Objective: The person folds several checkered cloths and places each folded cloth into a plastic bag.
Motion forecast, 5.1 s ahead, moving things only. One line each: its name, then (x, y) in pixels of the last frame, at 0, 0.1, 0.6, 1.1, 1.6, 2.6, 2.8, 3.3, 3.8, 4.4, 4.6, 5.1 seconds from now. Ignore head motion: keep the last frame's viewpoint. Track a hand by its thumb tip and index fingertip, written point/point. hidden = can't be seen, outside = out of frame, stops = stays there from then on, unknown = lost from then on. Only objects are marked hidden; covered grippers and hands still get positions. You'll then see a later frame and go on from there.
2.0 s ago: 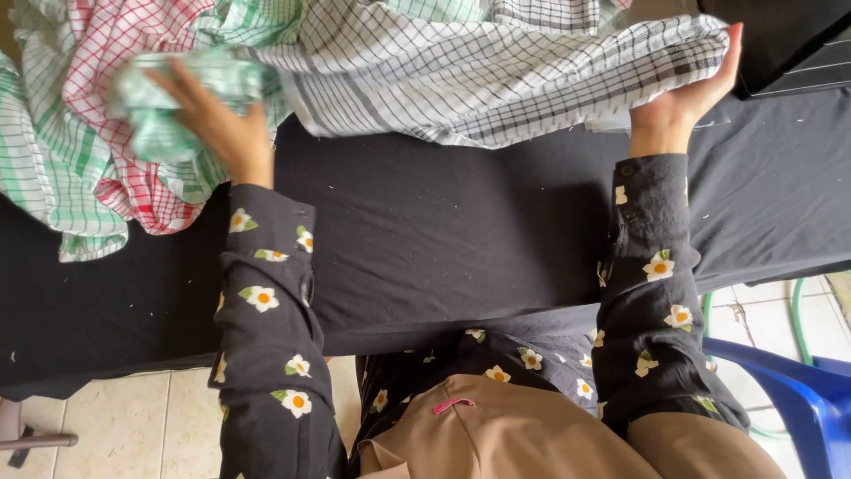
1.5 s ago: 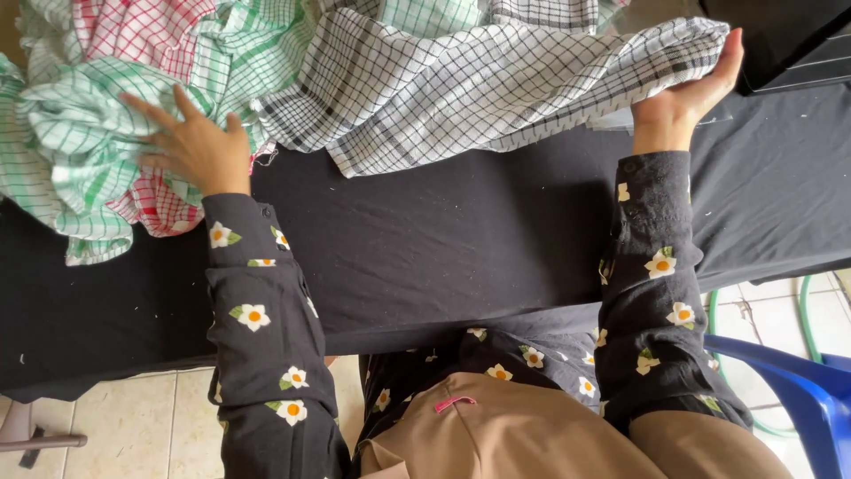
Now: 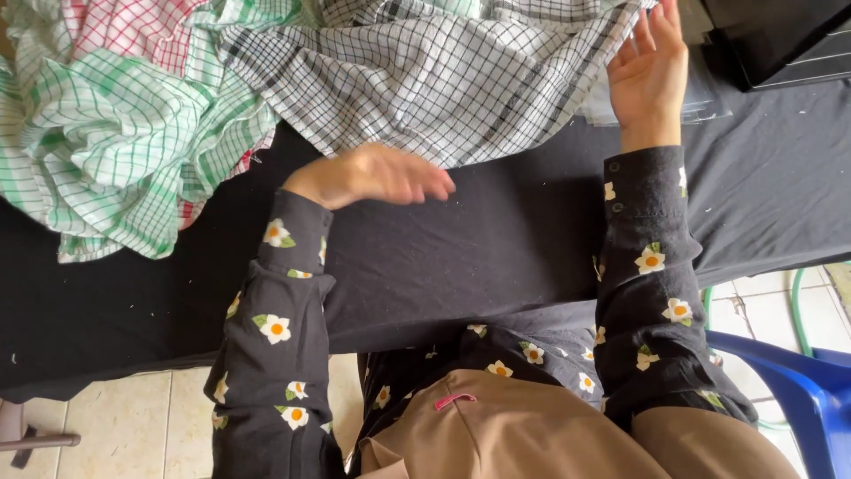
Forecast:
black-and-white checkered cloth: (432, 82) (435, 88) (429, 80) (442, 168) (391, 135) (411, 143) (411, 142) (413, 130) (427, 93) (434, 92) (434, 106) (436, 142)
left hand: (415, 196)/(444, 187) (452, 227)/(482, 211) (420, 144)/(424, 147) (412, 222)/(443, 206) (283, 122)/(270, 131) (295, 107)/(271, 88) (312, 141)/(310, 142) (294, 122)/(299, 138) (280, 96)/(270, 105) (439, 142)/(447, 130) (453, 166)/(461, 172) (402, 219)/(419, 208)
right hand: (647, 15)/outside (654, 14)/outside (641, 51)/outside (524, 108)/(520, 95) (536, 161)/(513, 129) (529, 118)/(540, 110) (504, 138)/(504, 138) (552, 53)/(562, 61) (587, 47)/(594, 13) (532, 103)/(546, 36) (534, 99)/(547, 37) (547, 71)/(576, 16)

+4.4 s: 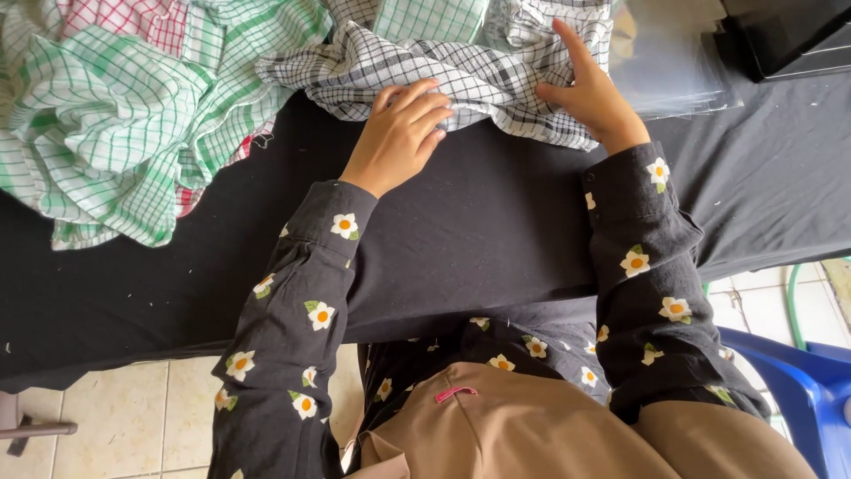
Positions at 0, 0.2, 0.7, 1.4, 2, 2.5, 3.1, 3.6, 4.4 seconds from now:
black-and-white checkered cloth: (439, 77) (439, 92) (439, 130) (436, 134) (448, 134) (452, 154) (431, 125) (412, 112) (402, 109)
left hand: (443, 129)/(451, 117) (458, 155)/(466, 161) (405, 208)/(422, 197) (335, 102)/(302, 57) (313, 113)/(276, 69) (299, 122)/(308, 109) (227, 74)/(219, 38) (240, 85)/(233, 78) (208, 62)/(214, 82)
right hand: (539, 91)/(555, 21) (541, 87)/(556, 22) (555, 58)/(587, 0) (565, 57)/(567, 17) (589, 59)/(612, 0) (585, 97)/(618, 115) (618, 84)/(611, 46) (549, 83)/(569, 85) (575, 49)/(578, 58)

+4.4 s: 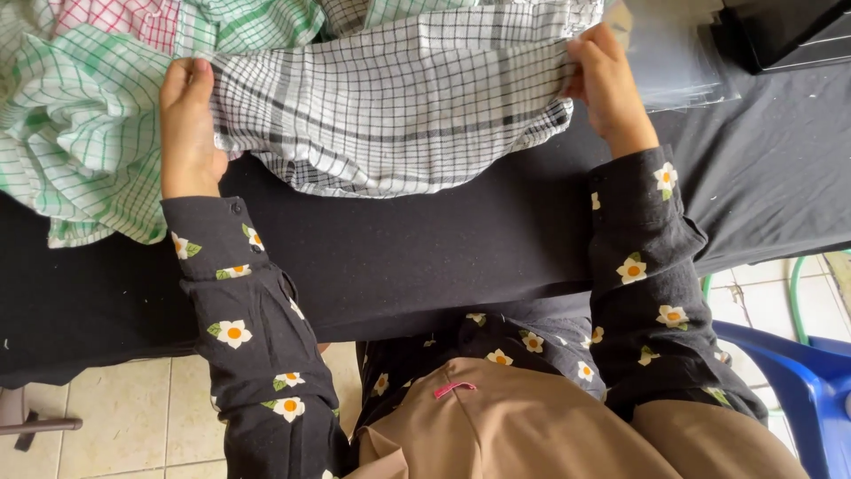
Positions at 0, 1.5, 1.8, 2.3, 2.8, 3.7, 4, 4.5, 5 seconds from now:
black-and-white checkered cloth: (399, 106) (412, 140) (410, 140) (414, 141) (421, 128) (435, 96) (435, 112) (438, 129) (440, 130)
left hand: (204, 61)/(210, 81) (277, 199)/(235, 211) (275, 208)/(229, 208) (233, 89)/(207, 73) (237, 91)/(228, 88) (247, 67)/(231, 67) (213, 68)/(232, 101) (286, 137)/(271, 129) (289, 129)/(291, 77)
right hand: (574, 44)/(576, 53) (565, 140)/(572, 144) (565, 148)/(588, 151) (532, 74)/(548, 82) (587, 15)/(587, 17) outside (631, 64)/(625, 58) (609, 120)/(608, 125) (569, 106)/(605, 102)

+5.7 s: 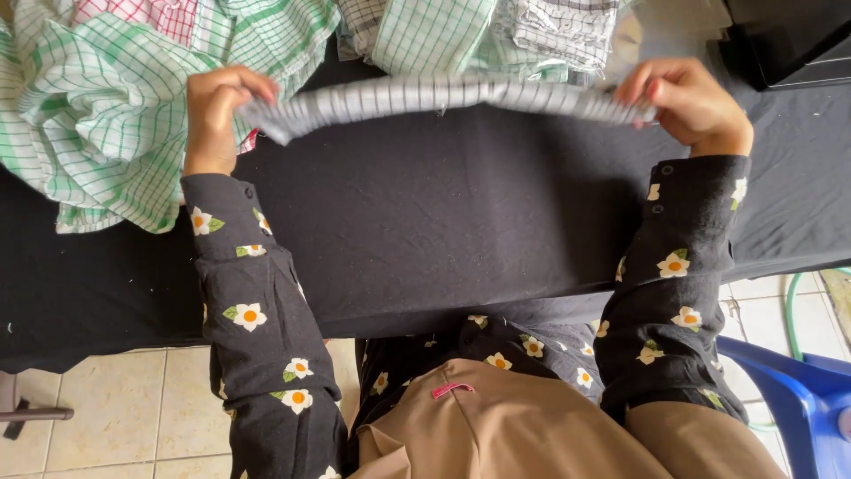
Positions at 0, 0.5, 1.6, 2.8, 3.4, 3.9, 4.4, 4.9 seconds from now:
black-and-white checkered cloth: (445, 96) (443, 154) (439, 132) (436, 128) (392, 122) (476, 122) (481, 121) (470, 125)
left hand: (243, 92)/(271, 101) (312, 141)/(294, 119) (296, 112)/(289, 87) (302, 119)/(272, 93) (253, 111)/(226, 75) (433, 117)/(427, 63) (378, 137)/(424, 88) (422, 178)/(412, 135)
right hand: (651, 91)/(629, 102) (587, 146)/(595, 113) (574, 136)/(571, 112) (580, 94)/(581, 83) (509, 109)/(520, 93) (445, 126)/(463, 68) (455, 121)/(457, 86) (456, 143)/(465, 92)

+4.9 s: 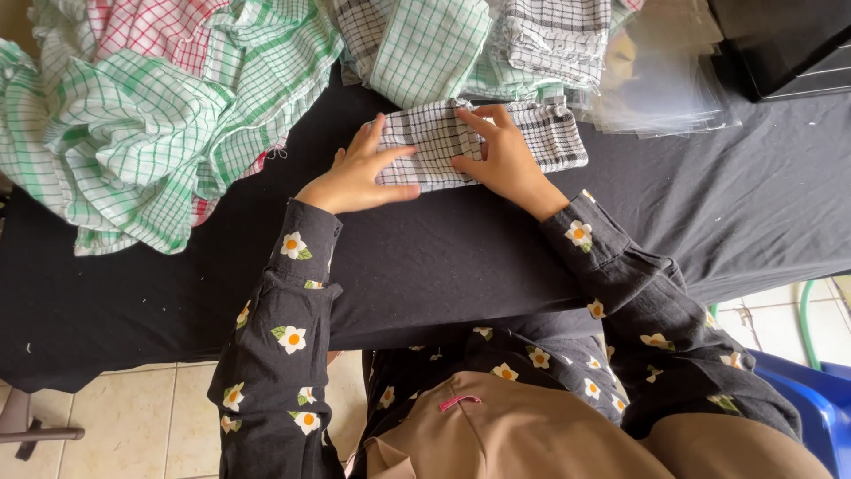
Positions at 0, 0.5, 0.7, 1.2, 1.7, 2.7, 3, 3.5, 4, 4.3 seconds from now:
black-and-white checkered cloth: (468, 144) (471, 141) (470, 140) (458, 130) (443, 169) (457, 173) (463, 180) stops
left hand: (422, 197)/(412, 155) (390, 142)/(379, 93) (411, 137)/(395, 70) (425, 126)/(422, 101) (422, 138)/(411, 135) (458, 168)/(449, 140) (451, 164)/(450, 145) (484, 198)/(494, 166) (486, 215)/(495, 167) (481, 193)/(488, 162)
right hand: (456, 162)/(462, 113) (415, 198)/(431, 116) (411, 199)/(427, 114) (465, 134)/(429, 119) (475, 128)/(463, 104) (649, 55)/(659, 36) (631, 92)/(620, 81) (652, 71)/(651, 72) (738, 23)/(724, 13) (709, 28)/(700, 12)

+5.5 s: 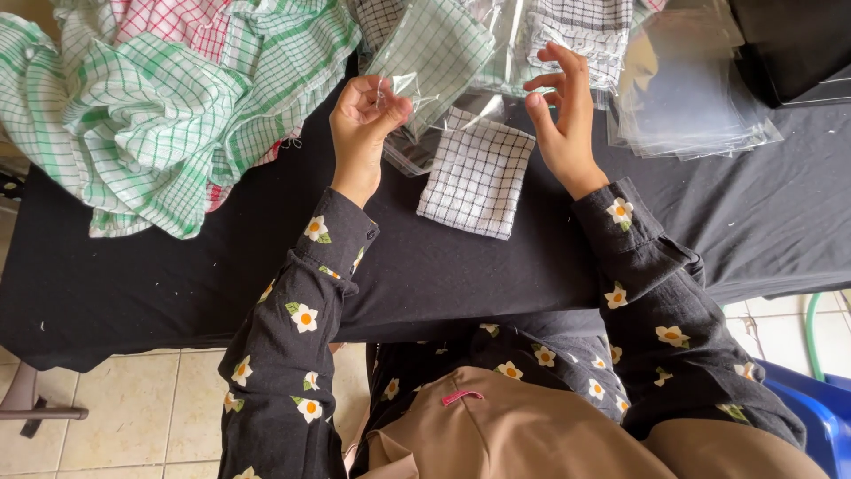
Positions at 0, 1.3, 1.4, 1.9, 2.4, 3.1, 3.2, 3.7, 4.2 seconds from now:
black-and-white checkered cloth: (476, 173) (501, 200) (501, 199) (474, 143) (474, 147) (487, 113) (489, 112) (499, 99) (484, 112)
clear plastic bag: (452, 93) (404, 84) (396, 88) (367, 94) (394, 90) (390, 106) (393, 106) (417, 89) (417, 81)
left hand: (409, 100)/(387, 86) (371, 81)/(364, 83) (360, 76)/(358, 84) (373, 81)/(375, 81) (396, 94)/(396, 91) (420, 111)/(415, 85) (412, 106)/(412, 87) (419, 109)/(416, 77) (436, 122)/(418, 80)
right hand: (532, 93)/(546, 47) (516, 194)/(484, 183) (510, 191)/(482, 165) (489, 140)/(478, 128) (489, 147)/(471, 119) (504, 111)/(510, 86) (506, 111)/(517, 94) (525, 102)/(540, 81) (507, 104)/(509, 78)

